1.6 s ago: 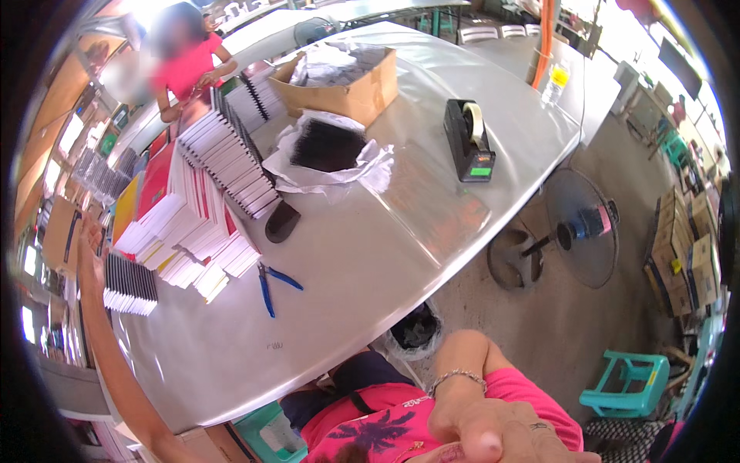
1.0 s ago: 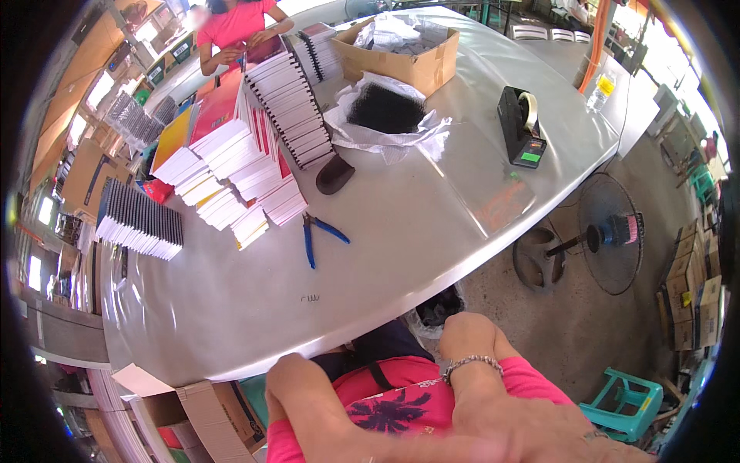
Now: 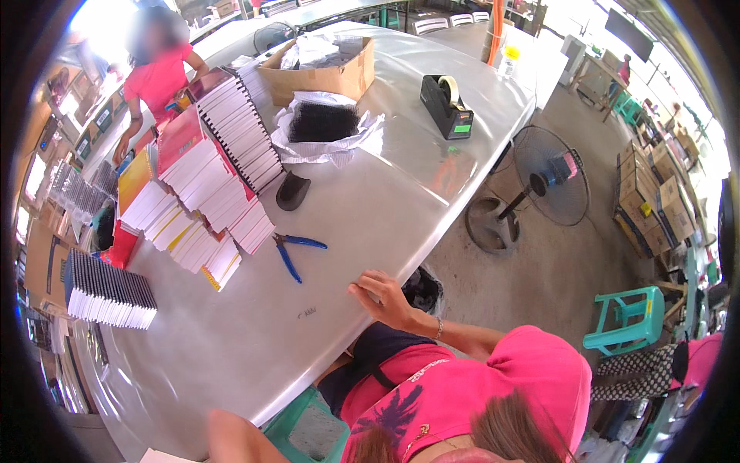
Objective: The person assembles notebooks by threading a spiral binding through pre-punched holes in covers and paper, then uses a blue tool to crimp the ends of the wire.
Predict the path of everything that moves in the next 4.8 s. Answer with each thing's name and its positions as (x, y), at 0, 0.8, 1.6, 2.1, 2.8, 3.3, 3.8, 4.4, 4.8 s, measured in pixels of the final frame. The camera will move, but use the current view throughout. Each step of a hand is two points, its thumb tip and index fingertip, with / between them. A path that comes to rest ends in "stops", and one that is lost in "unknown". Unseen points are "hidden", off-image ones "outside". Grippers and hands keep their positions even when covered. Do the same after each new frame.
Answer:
blue-handled pliers: (290, 248) (290, 248) (290, 248) (290, 248) (290, 248) (307, 246) (332, 207) stops
pink notebook: (179, 135) (179, 135) (179, 135) (179, 135) (179, 135) (179, 135) (179, 135) (182, 129) (209, 249)
small wire coil offcut: (308, 311) (308, 311) (315, 289) hidden hidden hidden hidden hidden hidden
right hand: (353, 291)/(354, 290) (340, 292)/(344, 287) (332, 290)/(317, 289) (341, 28)/(333, 21) (324, 192)/(316, 187) (319, 262)/(299, 245) (226, 99)/(235, 114) (190, 126)/(208, 114) (236, 258)/(234, 233)

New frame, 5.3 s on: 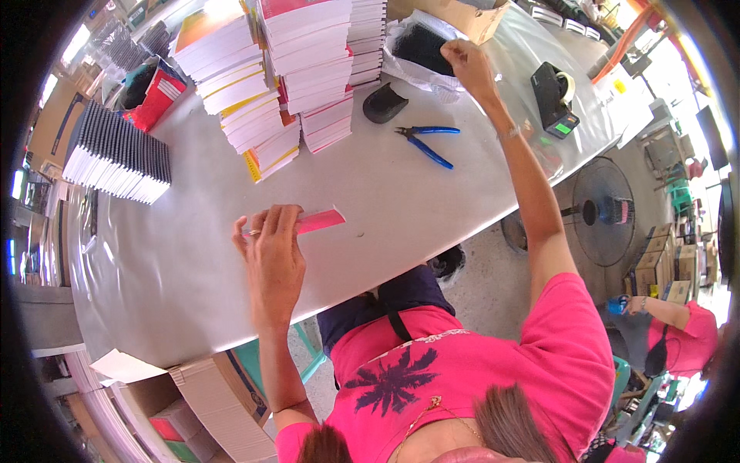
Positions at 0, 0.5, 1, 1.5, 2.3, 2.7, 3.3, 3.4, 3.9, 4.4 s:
black rubber pad: (384, 104) (384, 104) (384, 104) (384, 104) (384, 104) (384, 104) (384, 104) (384, 104) (381, 103) (364, 209)
black spiral coil: hidden hidden hidden hidden (372, 199) (381, 201) (381, 193) (382, 192) (377, 210) (386, 235)
bundle of black coils in white wrapping: (427, 50) (430, 51) (443, 71) stops
left hand: (289, 227)/(296, 215) (334, 241)/(309, 231) (346, 226)/(312, 223) (346, 222)/(315, 221) (344, 218)/(316, 216) (342, 219)/(315, 213) (332, 220)/(306, 209) (329, 217)/(291, 208) (325, 225)/(279, 221) (322, 236)/(275, 226)
right hand: (440, 54)/(440, 47) (453, 76)/(445, 66) (423, 75)/(427, 65) (426, 71)/(420, 63) (359, 209)/(348, 197) (359, 216)/(348, 206) (343, 211)/(345, 200) (343, 210)/(345, 200) (385, 114)/(387, 100) (378, 236)/(360, 196)

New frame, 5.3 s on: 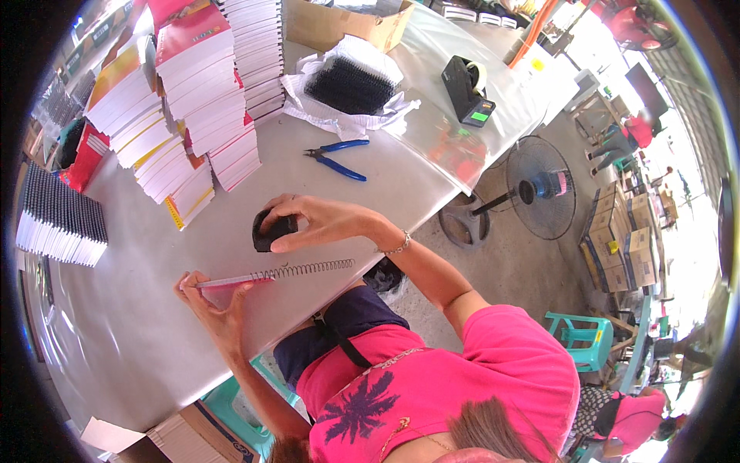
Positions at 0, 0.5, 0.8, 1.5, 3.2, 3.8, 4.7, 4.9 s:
black rubber pad: (274, 229) (268, 255) (278, 237) (261, 269) (259, 290) (249, 279) (295, 203) (295, 203)
pink notebook: (234, 284) (234, 286) (235, 285) (222, 288) (222, 293) (216, 293) (232, 279) (241, 278)
black spiral coil: (303, 270) (300, 269) (299, 278) (300, 274) hidden (289, 288) (249, 264) (254, 258)
left hand: (246, 282)/(202, 275) (247, 284)/(203, 276) (247, 282)/(203, 275) (240, 285)/(181, 266) (241, 290)/(190, 268) (241, 294)/(194, 271) (227, 281)/(205, 277) (233, 276)/(211, 275)
right hand: (276, 252)/(264, 235) (280, 269)/(264, 264) (286, 268)/(272, 236) (286, 290)/(260, 272) (290, 323)/(256, 300) (273, 311)/(249, 287) (249, 271)/(240, 252) (257, 262)/(246, 260)

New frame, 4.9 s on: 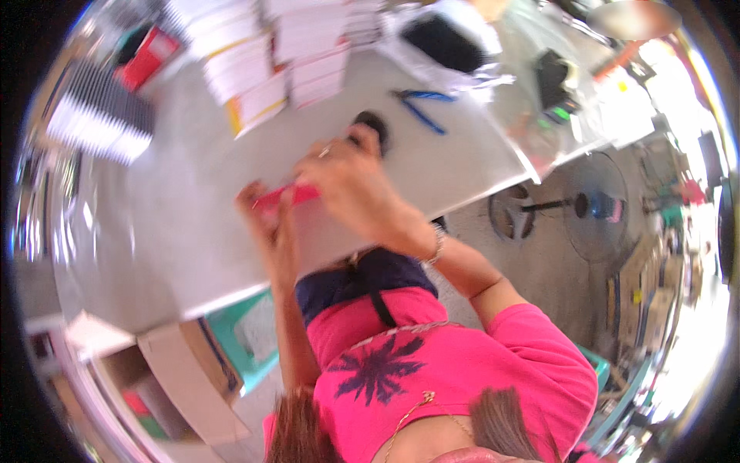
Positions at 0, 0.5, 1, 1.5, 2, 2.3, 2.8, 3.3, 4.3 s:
black rubber pad: (370, 132) (370, 132) (370, 132) (361, 140) (304, 195) (293, 199) (308, 180) (309, 163) (300, 186)
pink notebook: (289, 197) (295, 193) (289, 196) (294, 204) (292, 207) (300, 211) (310, 206) stops
black spiral coil: (310, 178) (335, 162) (341, 171) (332, 195) (349, 205) (343, 212) (347, 196) (341, 197) (322, 202)
left hand: (281, 193)/(257, 187) (288, 190)/(259, 182) (282, 195)/(264, 184) (270, 207)/(252, 189) (285, 205)/(266, 180) (280, 206)/(263, 181) (284, 205)/(268, 181) (287, 206)/(272, 182) (287, 205)/(271, 173)
right hand: (313, 183)/(301, 178) (302, 180)/(297, 175) (295, 188)/(291, 183) (357, 160)/(356, 130) (309, 195)/(301, 186) (313, 221)/(293, 191) (329, 192)/(305, 179) (330, 192)/(311, 176) (324, 194)/(310, 184)

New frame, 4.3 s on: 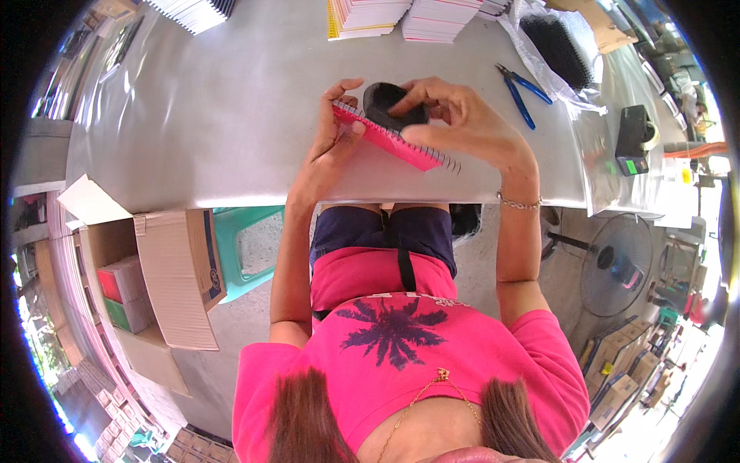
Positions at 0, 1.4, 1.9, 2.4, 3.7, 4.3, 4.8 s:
blue-handled pliers: (519, 87) (533, 102) (385, 162) (395, 170) (535, 119) stops
black rubber pad: (394, 109) (473, 58) stops
pink notebook: (386, 139) (409, 126) (413, 123) (407, 122) (203, 108) stops
pink notebook: hidden hidden hidden hidden hidden (369, 35) (358, 118)
black spiral coil: (401, 137) (413, 103) (414, 102) (403, 99) (186, 108) stops
left hand: (362, 125)/(357, 87) (373, 122)/(373, 108) (365, 124)/(371, 111) (365, 130)/(365, 111) (188, 99)/(174, 96) (353, 46)/(351, 19) (371, 127)/(364, 106)
right hand: (412, 129)/(399, 113) (534, 135)/(518, 114) (397, 194)/(393, 145) (407, 194)/(382, 160) outside (479, 39)/(484, 29) (566, 58)/(570, 59)

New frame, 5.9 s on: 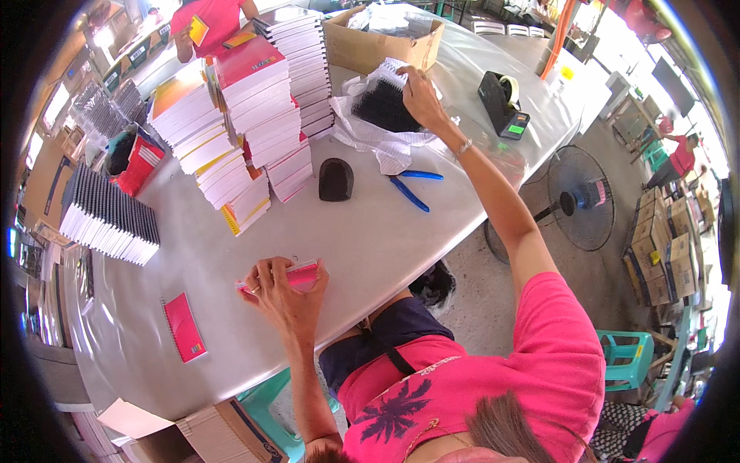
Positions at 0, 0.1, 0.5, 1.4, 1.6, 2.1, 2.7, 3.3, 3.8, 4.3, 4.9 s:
black rubber pad: (335, 179) (335, 179) (335, 179) (335, 179) (335, 179) (335, 179) (325, 194) (317, 238) (322, 265) (310, 261) (307, 249)
black spiral coil: hidden hidden (333, 241) (350, 240) (350, 239) (351, 237) (338, 231) (352, 259) (353, 274) (352, 276) (342, 261)
left hand: (314, 268)/(291, 269) (317, 267)/(294, 267) (319, 265)/(295, 264) (321, 266)/(294, 263) (316, 264)/(295, 263) (302, 267)/(268, 260) (306, 275)/(258, 270) stops
right hand: (399, 86)/(394, 78) (385, 107)/(378, 98) (331, 246)/(313, 235) (335, 256)/(325, 248) (328, 256)/(325, 247) (317, 259)/(318, 249) (343, 214)/(334, 188) (338, 255)/(332, 239) (341, 270)/(332, 256) (328, 271)/(317, 257) (315, 269)/(313, 242)

